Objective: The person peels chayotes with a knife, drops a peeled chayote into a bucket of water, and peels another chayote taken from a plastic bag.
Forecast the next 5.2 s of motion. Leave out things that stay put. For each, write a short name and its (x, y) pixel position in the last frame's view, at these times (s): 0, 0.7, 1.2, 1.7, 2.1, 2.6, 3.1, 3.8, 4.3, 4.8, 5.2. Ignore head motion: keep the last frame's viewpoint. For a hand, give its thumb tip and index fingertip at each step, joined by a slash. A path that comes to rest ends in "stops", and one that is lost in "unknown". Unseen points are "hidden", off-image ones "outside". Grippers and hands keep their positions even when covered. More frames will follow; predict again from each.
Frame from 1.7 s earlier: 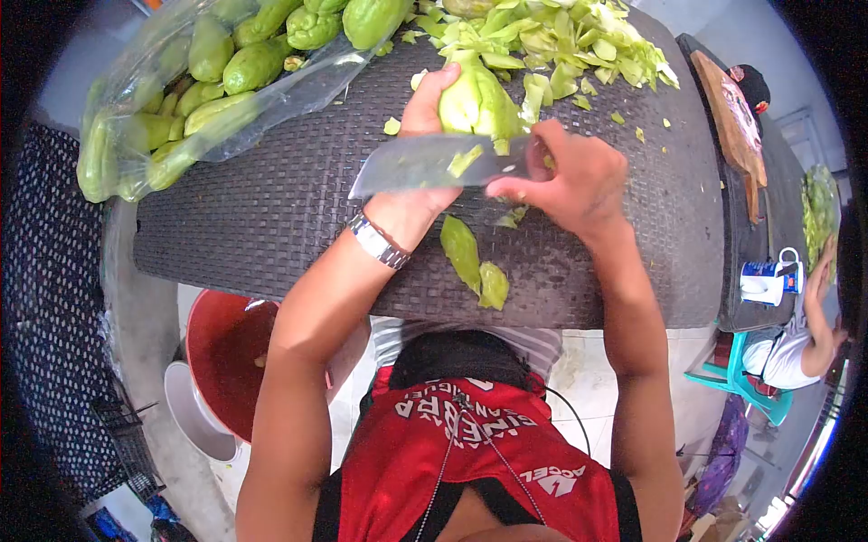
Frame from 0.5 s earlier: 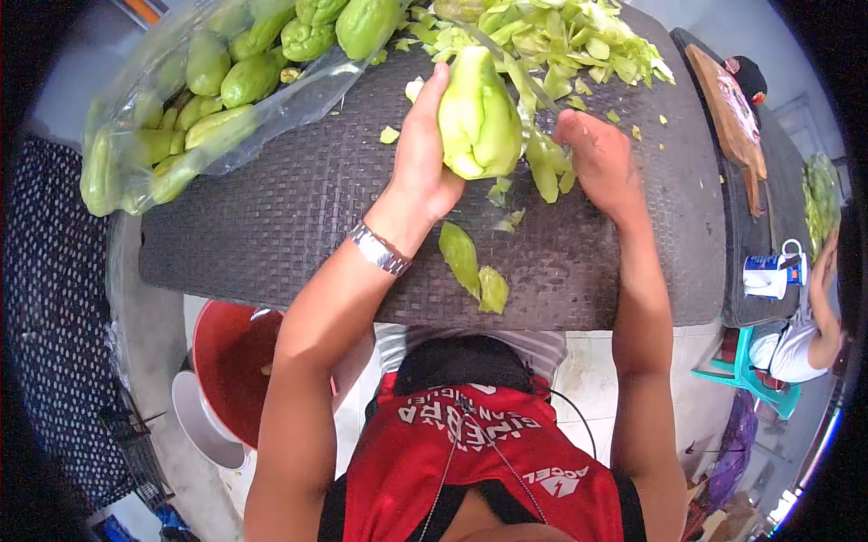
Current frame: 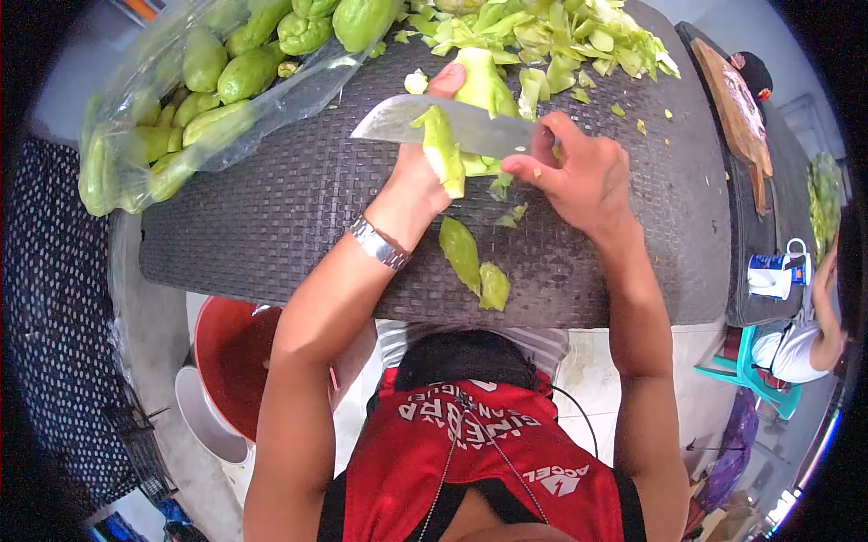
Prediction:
pale green peeled chayote: (479, 108) (489, 108) (497, 112) (490, 95) (511, 131) (466, 104) (475, 101) (478, 119) (492, 132) (493, 130) (481, 112)
large knife with red handle: (464, 129) (492, 115) (507, 97) (494, 129) (514, 78) (572, 109) (453, 133) (523, 93) (520, 89) (525, 90) (591, 51)
left hand: (453, 66)/(485, 73) (458, 67)/(484, 61) (482, 111)/(507, 86) (465, 93)/(492, 74) (494, 105)/(528, 95) (425, 61)/(485, 68) (440, 64)/(487, 74) (441, 70)/(495, 76) (449, 75)/(503, 86) (460, 77)/(507, 88) (445, 60)/(509, 74)
right hand: (499, 167)/(550, 153) (531, 149)/(569, 140) (542, 138)/(573, 142) (536, 166)/(578, 144) (556, 129)/(581, 130) (595, 84)/(524, 118) (492, 184)/(530, 149) (548, 138)/(582, 132) (547, 137)/(577, 127) (556, 133)/(588, 129) (613, 89)/(619, 120)

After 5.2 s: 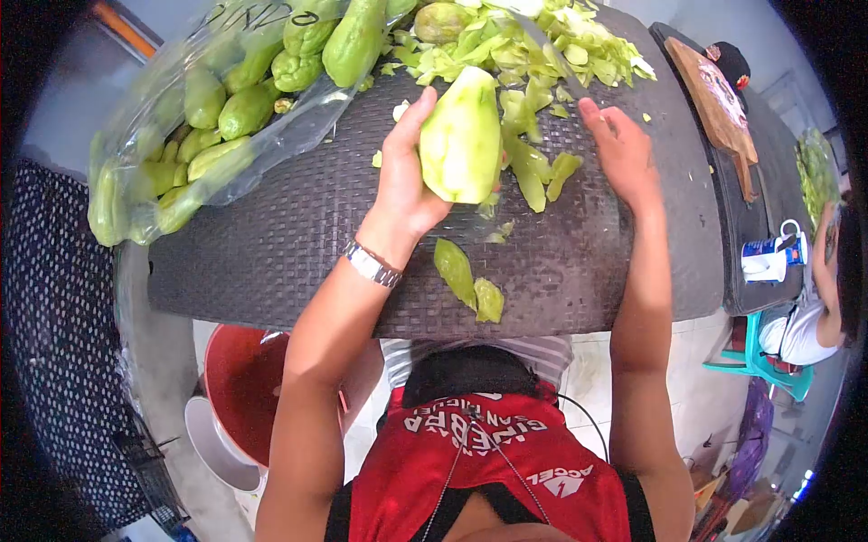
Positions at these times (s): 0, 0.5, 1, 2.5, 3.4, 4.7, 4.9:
pale green peeled chayote: (461, 138) (395, 107) (480, 152) (350, 138) stops
large knife with red handle: (562, 68) (562, 107) (608, 102) (526, 322) (520, 98) (583, 152) (592, 182)
pile of green chayote peels: (529, 51) (529, 51) (529, 51) (529, 51) (495, 43) (519, 48) (519, 48)
left hand: (424, 94)/(484, 100) (367, 72)/(404, 61) (474, 101)/(496, 110) (319, 108)/(368, 102) (314, 107)/(361, 103) stops
right hand: (584, 102)/(595, 131) (576, 124)/(624, 135) (629, 135)/(671, 147) (579, 324)/(582, 320) (566, 105)/(568, 96) (608, 183)/(605, 169) (607, 181)/(603, 173)

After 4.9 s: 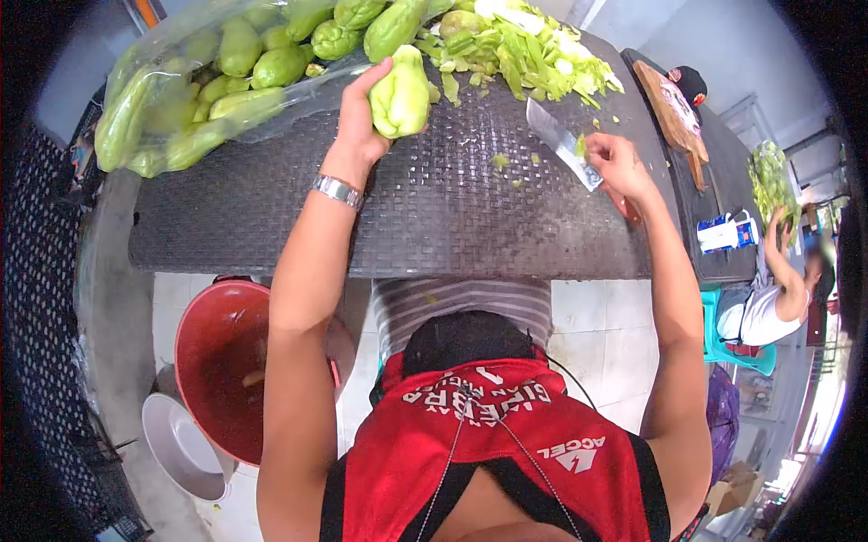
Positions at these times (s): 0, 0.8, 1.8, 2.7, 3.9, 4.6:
pale green peeled chayote: (400, 95) (402, 96) (388, 94) (461, 122) (515, 161) (507, 168)
large knife with red handle: (578, 159) (579, 173) (579, 173) (608, 140) (557, 166) (549, 169)
left hand: (385, 60)/(414, 66) (384, 62)/(417, 68) (361, 60)/(401, 61) (430, 80)/(470, 85) (498, 107)/(528, 122) (486, 121)/(511, 127)
right hand: (591, 157)/(586, 152) (437, 330)/(440, 318) (512, 195)/(521, 167) (580, 198)/(586, 189) (592, 228)/(543, 211) (596, 229)/(545, 207)

